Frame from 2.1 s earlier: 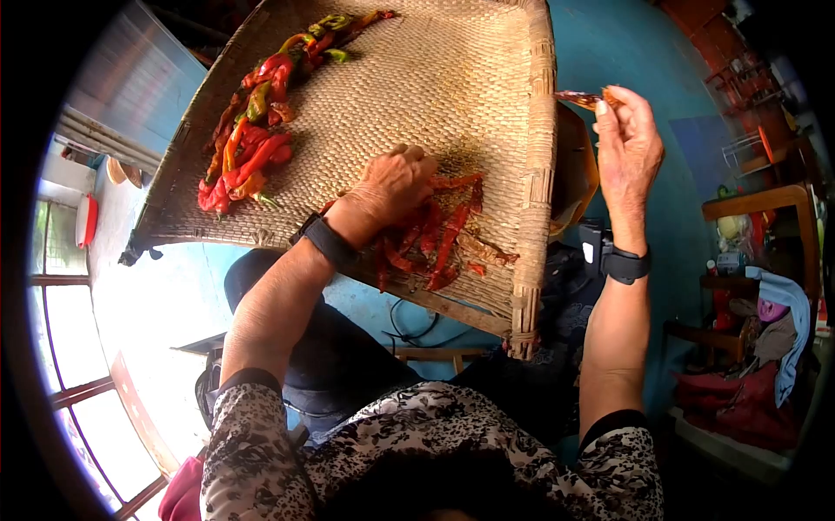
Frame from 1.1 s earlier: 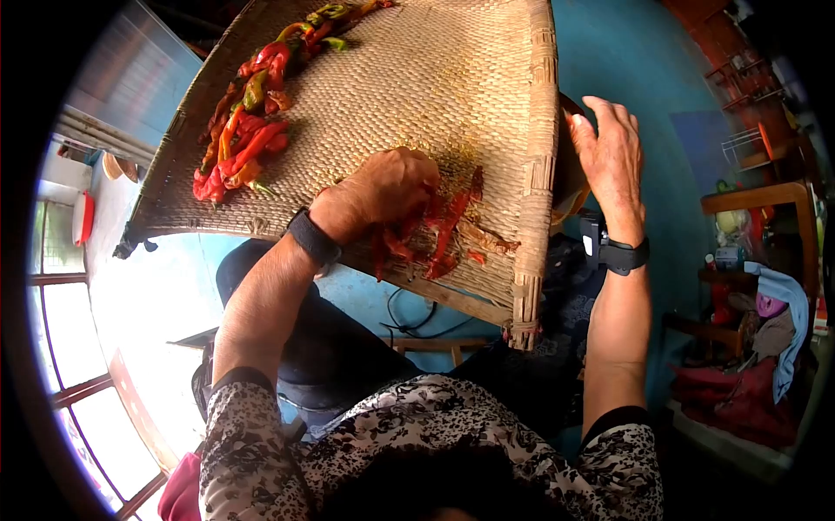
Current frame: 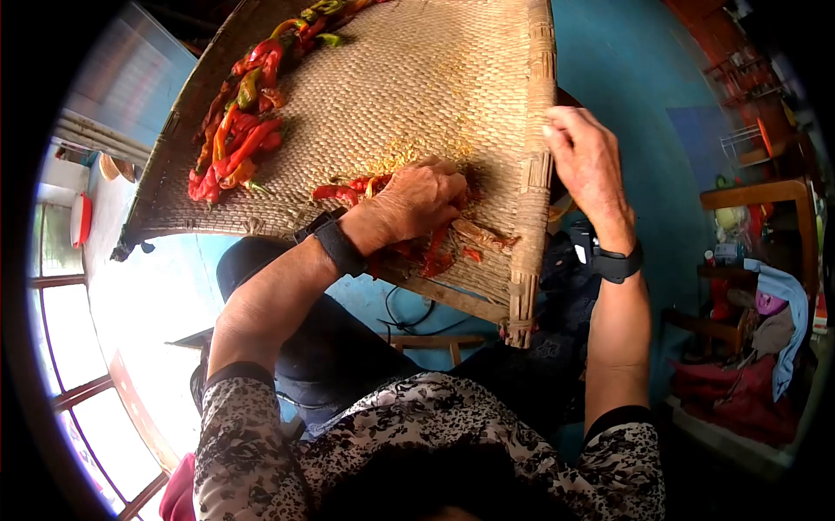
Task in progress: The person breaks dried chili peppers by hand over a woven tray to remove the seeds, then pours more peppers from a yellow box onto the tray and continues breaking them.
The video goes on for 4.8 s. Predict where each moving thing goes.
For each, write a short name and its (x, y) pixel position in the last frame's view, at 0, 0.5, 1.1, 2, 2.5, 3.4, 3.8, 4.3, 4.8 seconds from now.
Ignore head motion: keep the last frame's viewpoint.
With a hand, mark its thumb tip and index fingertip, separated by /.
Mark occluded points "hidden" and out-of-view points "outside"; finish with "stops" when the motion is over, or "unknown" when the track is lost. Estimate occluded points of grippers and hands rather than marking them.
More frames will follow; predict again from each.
red dried chili: (465, 197) (459, 165) (460, 138) (452, 158) (450, 157) hidden hidden hidden hidden
pale tan dried chili: (484, 236) (484, 236) (484, 236) (484, 236) (465, 214) (582, 110) hidden hidden hidden
short red dried chili: hidden hidden hidden hidden hidden (443, 130) (460, 138) (597, 98) hidden
long red dried chili: (436, 244) (436, 244) (436, 244) (436, 244) (436, 244) (436, 244) (436, 244) (445, 214) (436, 171)
left hand: (459, 208)/(453, 194) (452, 152)/(448, 141) (446, 127)/(447, 127) (449, 231)/(445, 220) (440, 216)/(437, 205) (441, 165)/(443, 149) (454, 145)/(451, 144) (426, 218)/(419, 202) (440, 183)/(437, 169)
right hand: (548, 122)/(550, 108) (454, 179)/(465, 159) (464, 140)/(484, 145) (462, 166)/(450, 146) (465, 141)/(461, 138) (597, 115)/(603, 115) (476, 154)/(478, 141) (587, 97)/(590, 95) (448, 175)/(469, 174)

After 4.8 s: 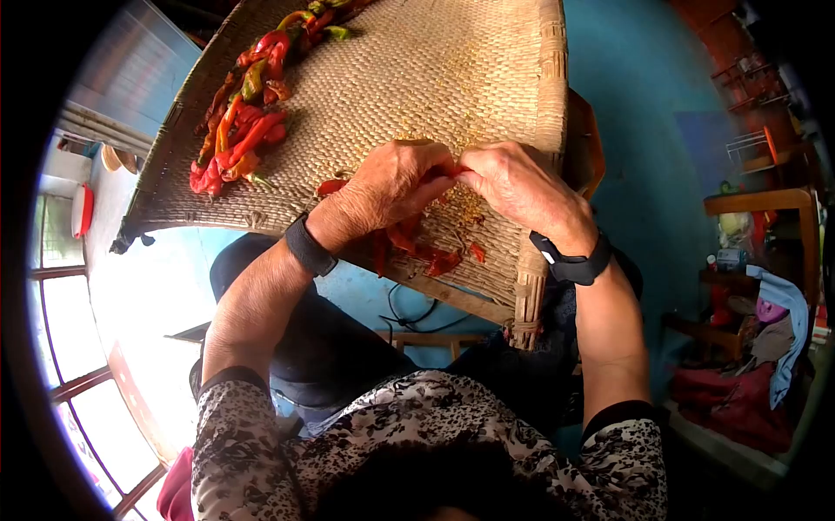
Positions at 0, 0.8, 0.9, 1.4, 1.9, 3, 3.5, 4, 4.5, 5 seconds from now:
long red dried chili: hidden hidden hidden (431, 206) (449, 204) (598, 102) hidden hidden hidden hidden
orange-red dried chili: hidden hidden hidden hidden hidden hidden (431, 210) (475, 165) (478, 180) (583, 106)
left hand: (450, 181)/(446, 167) (431, 200)/(438, 180) (436, 198)/(445, 179) (440, 157)/(437, 148) (434, 203)/(424, 193) (408, 263)/(422, 235) (436, 213)/(437, 207) (475, 138)/(489, 137) (473, 137)/(491, 140) (478, 182)/(473, 167)
right hand: (457, 173)/(478, 172) (492, 145)/(495, 142) (474, 151)/(480, 151) (473, 160)/(487, 159) (472, 170)/(478, 165) (622, 115)/(625, 119) (505, 159)/(507, 155) (432, 204)/(432, 196) (444, 189)/(448, 176) (569, 111)/(580, 128)

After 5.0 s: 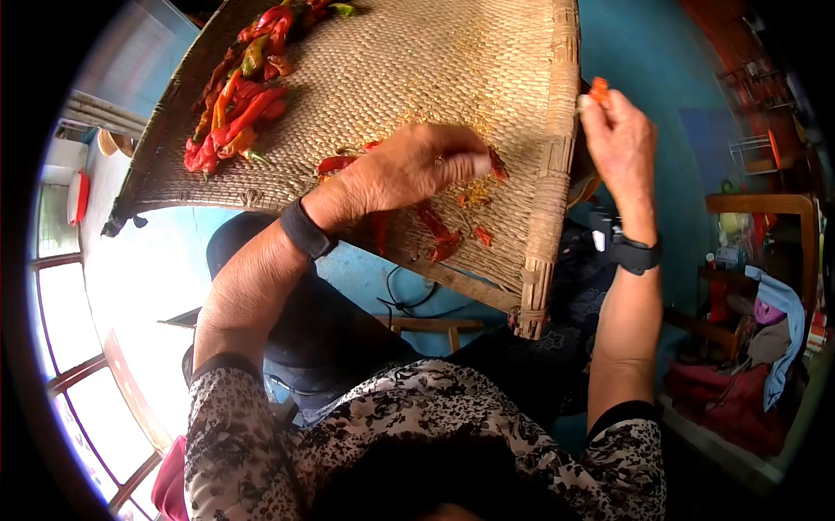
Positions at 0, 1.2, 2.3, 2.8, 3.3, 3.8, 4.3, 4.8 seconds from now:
broad red dried chili: (446, 246) (453, 164) hidden hidden hidden hidden hidden hidden
slim red dried chili: (432, 221) (432, 221) (426, 229) (464, 158) (588, 66) hidden hidden hidden
plump red dried chili: (337, 164) (337, 164) (337, 164) (337, 164) hidden hidden hidden (415, 130)
left hand: (491, 160)/(483, 146) (447, 182)/(449, 164) (413, 220)/(410, 214) (443, 166)/(444, 160) (405, 125)/(404, 114) (383, 140)/(382, 135) (398, 120)/(402, 110) (407, 135)/(405, 125)
right hand: (584, 95)/(594, 113) (487, 161)/(492, 144) (613, 103)/(621, 92) (460, 174)/(465, 154) (602, 71)/(597, 73) (567, 104)/(573, 102) (472, 130)/(481, 125) (454, 138)/(461, 129)

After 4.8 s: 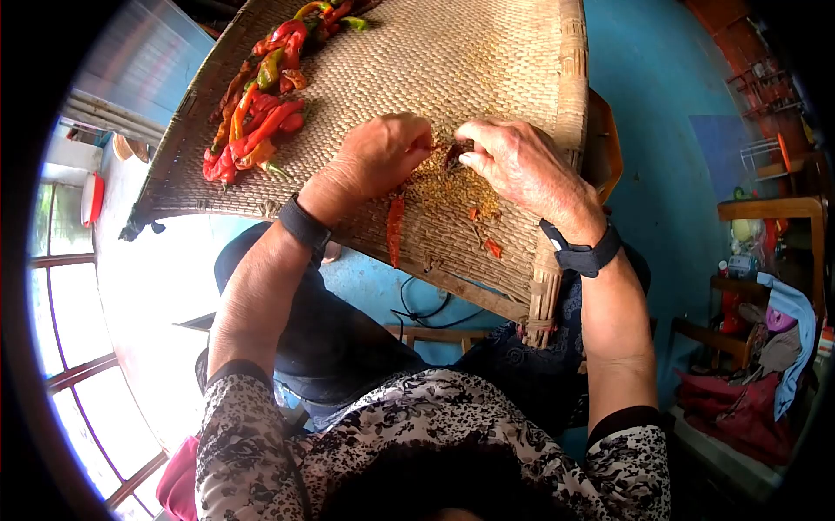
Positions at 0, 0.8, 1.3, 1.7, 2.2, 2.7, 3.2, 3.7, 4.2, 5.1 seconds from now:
plump red dried chili: (427, 146) (559, 84) hidden hidden hidden hidden hidden hidden hidden hidden
thin curved red chili: (407, 165) (407, 165) (375, 182) (454, 143) (465, 149) (483, 149) hidden hidden hidden hidden
orange dried chili: (362, 195) (362, 195) (362, 195) (362, 195) (362, 195) (362, 195) (412, 187) (459, 182) (486, 129) (423, 62)
left hand: (420, 150)/(418, 140) (370, 159)/(376, 145) (376, 160)/(377, 153) (462, 142)/(450, 128) (450, 149)/(448, 136) (457, 140)/(455, 134) (412, 169)/(408, 146) (447, 150)/(460, 140) (463, 148)/(465, 140) (449, 88)/(444, 91)
right hand: (465, 153)/(472, 144) (547, 88)/(554, 96) (580, 107)/(584, 92) (456, 154)/(466, 151) (474, 152)/(481, 146) (493, 148)/(502, 157) (610, 114)/(621, 95) (489, 138)/(503, 140) (500, 127)/(502, 121) (479, 174)/(480, 166)

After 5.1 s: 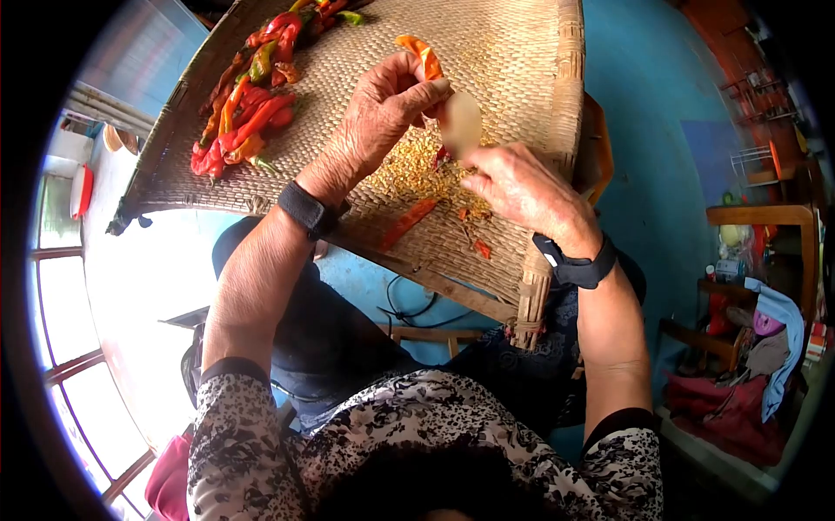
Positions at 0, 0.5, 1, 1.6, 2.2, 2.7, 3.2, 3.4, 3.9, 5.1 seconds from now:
orange dried chili: (423, 57) (427, 75) (417, 74) (473, 114) (469, 120) (632, 89) hidden hidden hidden hidden
long flat red chili: (408, 223) (399, 221) (458, 133) (482, 138) (496, 149) (616, 94) hidden hidden hidden hidden
small maroon dried chili: (441, 156) (441, 156) hidden hidden hidden hidden hidden (441, 156) (454, 119) hidden
small dark red dried chili: (497, 178) (497, 178) (497, 178) (497, 178) (497, 178) (497, 178) (497, 178) (497, 178) (497, 178) (558, 93)
left hand: (445, 86)/(440, 89) (450, 104)/(451, 102) (441, 102)/(434, 107) (479, 141)/(488, 138) (485, 139)/(489, 148) (466, 115)/(465, 120) (454, 122)/(455, 119) (450, 116)/(452, 114) (437, 113)/(437, 113) (453, 143)/(451, 139)
right hand: (472, 173)/(473, 165) (432, 206)/(423, 196) (478, 149)/(492, 154) (486, 150)/(497, 148) (480, 160)/(487, 165) (613, 113)/(623, 110) (486, 170)/(483, 149) (457, 159)/(452, 135) (469, 122)/(473, 122) (554, 99)/(561, 93)

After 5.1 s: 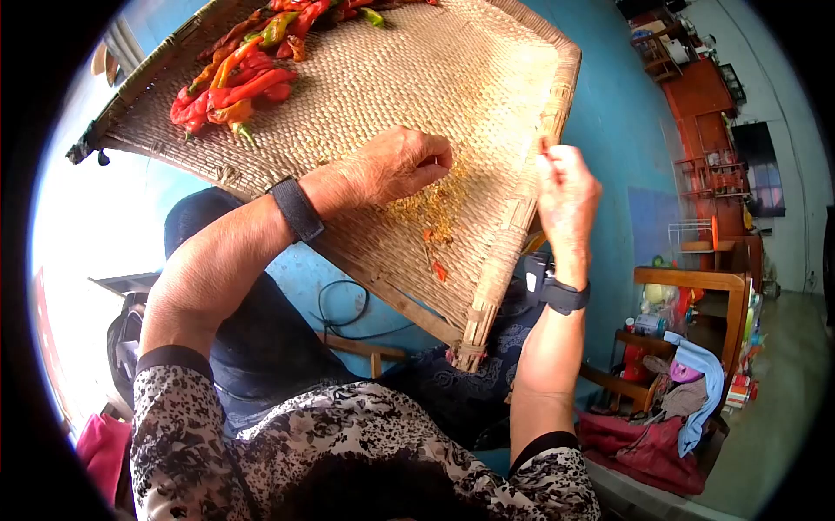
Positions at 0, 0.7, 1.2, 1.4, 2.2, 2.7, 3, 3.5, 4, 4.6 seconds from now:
yellow box-shaped bag of chilies: (535, 238) (535, 238) (535, 238) (535, 238) (535, 238) (535, 238) (535, 238) (533, 203) (577, 206) (661, 143)
small red chili fragment: (440, 271) (440, 271) (440, 271) (440, 271) (508, 217) (552, 182) hidden hidden hidden hidden
left hand: (442, 168)/(440, 164) (441, 145)/(441, 140) (440, 146)/(439, 140) (444, 151)/(441, 144) (446, 171)/(447, 164) (440, 174)/(436, 169) (434, 180)/(427, 176) (416, 190)/(415, 183) (415, 189)/(410, 183) (483, 152)/(478, 149)
right hand: (541, 153)/(548, 149) (448, 193)/(452, 183) (452, 170)/(451, 170) (506, 159)/(506, 159) (437, 263)/(441, 250) (557, 177)/(562, 176) (579, 188)/(594, 176) (515, 229)/(525, 230) (555, 247)/(558, 244) (653, 221)/(649, 224)

